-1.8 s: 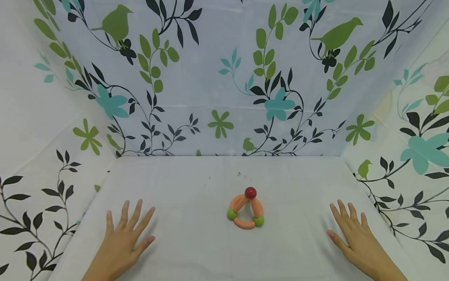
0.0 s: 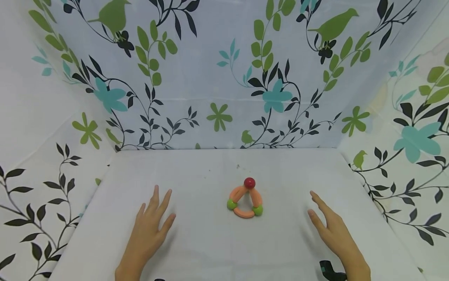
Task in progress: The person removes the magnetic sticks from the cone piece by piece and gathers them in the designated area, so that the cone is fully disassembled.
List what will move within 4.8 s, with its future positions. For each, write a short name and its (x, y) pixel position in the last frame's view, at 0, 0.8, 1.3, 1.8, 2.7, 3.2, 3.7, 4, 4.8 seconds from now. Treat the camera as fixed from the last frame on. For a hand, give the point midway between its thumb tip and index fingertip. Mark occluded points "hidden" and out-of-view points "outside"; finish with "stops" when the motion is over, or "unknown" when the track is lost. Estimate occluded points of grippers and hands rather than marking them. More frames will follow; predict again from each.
left hand: (170, 202) (190, 197) (207, 193) (229, 190) (240, 192) (236, 192) stops
right hand: (305, 200) (277, 197) (263, 194) (253, 187) (243, 184) (239, 184) stops

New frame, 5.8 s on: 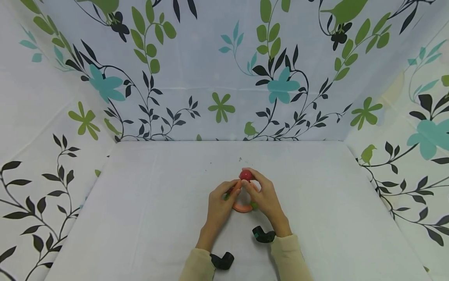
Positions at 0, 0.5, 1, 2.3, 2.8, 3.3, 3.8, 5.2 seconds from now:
red magnetic ball: (246, 176) (251, 171) (254, 171) (256, 171) (256, 171) (263, 171) (269, 173) (270, 178)
left hand: (237, 186) (238, 187) (238, 187) (240, 189) (240, 189) (243, 185) stops
right hand: (239, 176) (242, 171) (246, 170) (248, 170) (249, 170) (256, 170) (262, 173) (265, 178)

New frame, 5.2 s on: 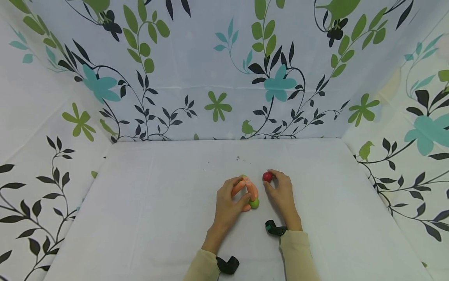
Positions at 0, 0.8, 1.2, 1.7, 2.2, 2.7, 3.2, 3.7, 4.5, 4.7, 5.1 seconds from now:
straight orange magnetic stick: (252, 190) (252, 190) (252, 190) (252, 190) (251, 191) (255, 190) (262, 192) (265, 192) (270, 192) stops
left hand: (243, 185) (240, 186) (234, 189) (229, 192) (230, 196) (242, 203) (250, 203) (253, 202) stops
right hand: (262, 177) (263, 175) (261, 177) (250, 188) (246, 195) (249, 194) (253, 196) (255, 196) (265, 191) (268, 190) (271, 191)

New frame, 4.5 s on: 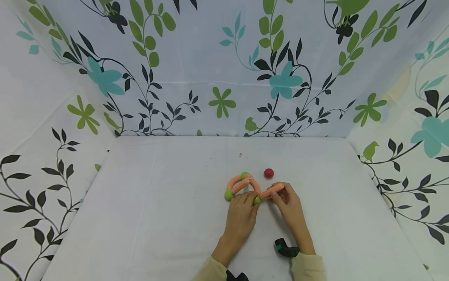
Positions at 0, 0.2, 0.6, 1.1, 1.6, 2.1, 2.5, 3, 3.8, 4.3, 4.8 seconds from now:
straight orange magnetic stick: (272, 190) (273, 191) (274, 192) (274, 192) (275, 191) (281, 187) (289, 183) (291, 178) stops
left hand: (255, 200) (255, 200) (256, 200) (257, 200) (258, 200) (257, 200) (257, 201) (257, 200) (257, 201) (257, 203) (246, 202)
right hand: (268, 189) (271, 188) (273, 189) (273, 189) (274, 189) (281, 186) (288, 183) (289, 179) (286, 177) (288, 176) (279, 173)

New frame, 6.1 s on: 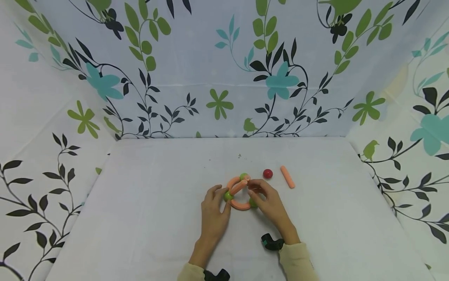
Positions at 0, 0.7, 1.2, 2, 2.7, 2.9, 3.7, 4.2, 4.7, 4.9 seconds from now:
straight orange magnetic stick: (239, 187) (240, 188) (240, 189) (241, 191) (248, 190) (253, 188) (289, 175) (300, 170) (298, 173) (299, 175)
right hand: (244, 187) (236, 190) (232, 195) (231, 195) (238, 194) (243, 192) (277, 179) (292, 176) (298, 179) (299, 180)

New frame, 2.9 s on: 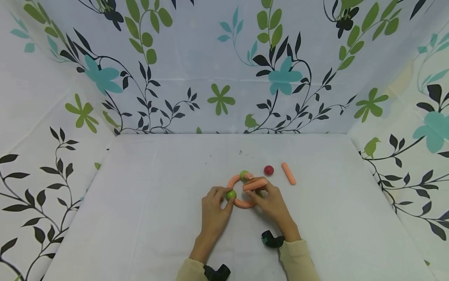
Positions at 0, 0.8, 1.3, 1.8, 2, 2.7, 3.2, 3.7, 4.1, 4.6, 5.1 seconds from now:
straight orange magnetic stick: (255, 185) (292, 172) (302, 167) (300, 170) (301, 172) (299, 174) stops
left hand: (230, 195) (230, 195) (230, 195) (230, 195) (230, 195) (231, 196) (230, 193) (231, 177) (235, 171) (240, 174) (241, 175)
right hand: (244, 189) (279, 176) (294, 173) (300, 176) (300, 178) (297, 178) (299, 177) (300, 175) (281, 176) (255, 177) (244, 178)

